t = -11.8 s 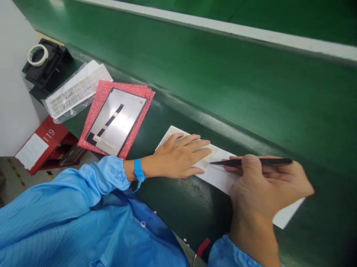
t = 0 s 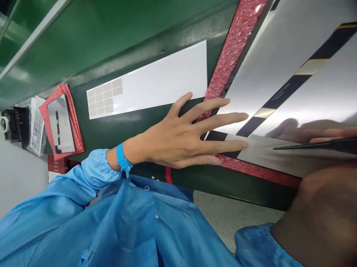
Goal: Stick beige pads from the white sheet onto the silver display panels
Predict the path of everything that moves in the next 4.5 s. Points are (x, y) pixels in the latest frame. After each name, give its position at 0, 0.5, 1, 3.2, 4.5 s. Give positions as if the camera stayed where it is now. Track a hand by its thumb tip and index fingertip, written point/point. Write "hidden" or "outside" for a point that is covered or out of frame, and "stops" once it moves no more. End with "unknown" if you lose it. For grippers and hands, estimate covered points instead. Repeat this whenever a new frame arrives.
black tweezers: hidden hidden outside (191, 67) (138, 52)
beige adhesive pad: (260, 148) (250, 144) (250, 144) hidden hidden
left hand: (212, 158)/(237, 146) (217, 159)/(239, 147) (208, 136)/(206, 110) (136, 113)/(134, 100) (125, 105)/(125, 91)

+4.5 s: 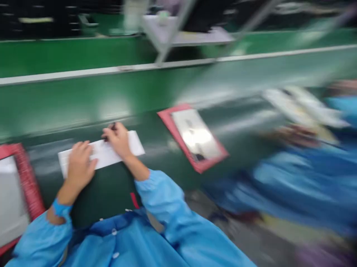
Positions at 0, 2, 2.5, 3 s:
black tweezers: (110, 132) hidden hidden (231, 133)
left hand: (98, 159)/(96, 149) (109, 166)/(106, 155) (110, 167)/(105, 153) (132, 160)/(130, 156)

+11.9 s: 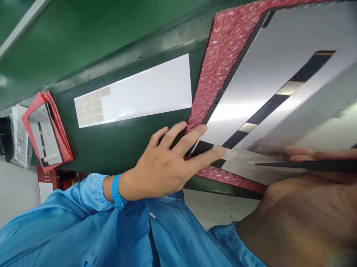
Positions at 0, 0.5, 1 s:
left hand: (194, 162)/(223, 150) (198, 170)/(206, 156) (198, 172)/(230, 160)

